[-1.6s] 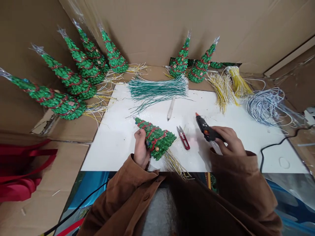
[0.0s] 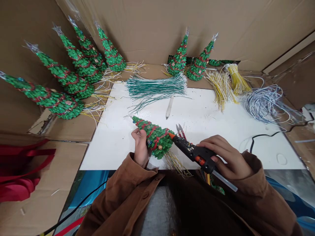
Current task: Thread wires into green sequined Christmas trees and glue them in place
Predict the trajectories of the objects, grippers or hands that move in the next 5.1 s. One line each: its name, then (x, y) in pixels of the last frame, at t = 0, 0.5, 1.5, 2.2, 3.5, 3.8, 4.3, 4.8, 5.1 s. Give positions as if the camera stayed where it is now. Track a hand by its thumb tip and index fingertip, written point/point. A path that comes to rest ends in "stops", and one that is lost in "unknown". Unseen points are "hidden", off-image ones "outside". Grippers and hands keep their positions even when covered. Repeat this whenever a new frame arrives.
black hot glue gun: (195, 153) (195, 153) (204, 147) (196, 131) stops
left hand: (141, 130)/(141, 131) (141, 130)/(141, 131) (142, 129)/(141, 130) (139, 130)/(137, 125) (159, 148)/(160, 138) (157, 148)/(159, 139) (156, 148)/(156, 140) (152, 150)/(153, 143) (154, 149)/(152, 141)
right hand: (211, 157)/(197, 146) (210, 157)/(198, 146) (216, 152)/(204, 142) (182, 148)/(179, 145) (160, 149)/(161, 155) (158, 151)/(160, 156) (159, 149)/(161, 156) (157, 151)/(159, 157) (157, 151)/(159, 157)

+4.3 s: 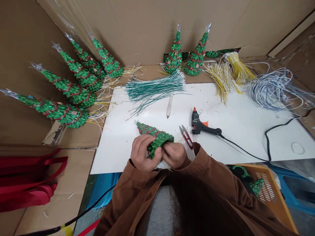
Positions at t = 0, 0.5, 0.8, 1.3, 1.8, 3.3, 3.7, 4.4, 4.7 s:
green Christmas tree with star topper: (155, 138) (153, 139) (154, 140) (153, 139) (153, 139) (152, 143) (145, 146) (44, 152) (40, 146)
left hand: (158, 148)/(157, 140) (154, 150)/(154, 143) (155, 149)/(152, 141) (156, 149)/(153, 143) (156, 150)/(153, 144) (136, 139)/(133, 133) (132, 139)/(131, 130) (59, 144)/(0, 155) (60, 139)/(1, 151)
right hand: (161, 149)/(164, 155) (159, 150)/(162, 156) (159, 151)/(162, 156) (160, 149)/(162, 155) (159, 148)/(163, 156) (172, 145)/(171, 135) (163, 151)/(156, 141) (161, 154)/(155, 146) (150, 161)/(138, 152)

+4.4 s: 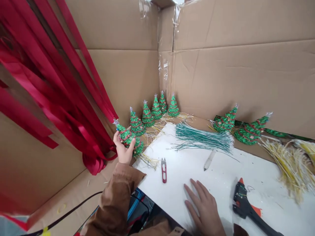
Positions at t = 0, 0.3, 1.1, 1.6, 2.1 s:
green Christmas tree with star topper: (129, 139) (128, 135) (126, 133) (127, 129) hidden
red thread snips: (164, 170) (164, 170) (180, 165) (191, 171) (196, 182)
left hand: (136, 139)/(119, 131) (135, 136)/(118, 129) (135, 134)/(120, 128) (136, 131)/(121, 125) unknown
right hand: (190, 200)/(187, 186) (176, 198)/(171, 180) (182, 176)/(180, 164) (195, 184)/(191, 170) (198, 193)/(194, 178)

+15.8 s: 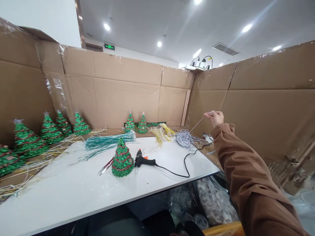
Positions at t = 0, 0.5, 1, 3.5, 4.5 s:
white wire with clear star: (203, 118) (216, 91) (139, 172) (131, 115) (143, 121)
right hand: (211, 109)/(211, 110) (229, 88)/(231, 88) (149, 162)/(147, 157) (137, 105)/(128, 97) (122, 114)/(121, 109)

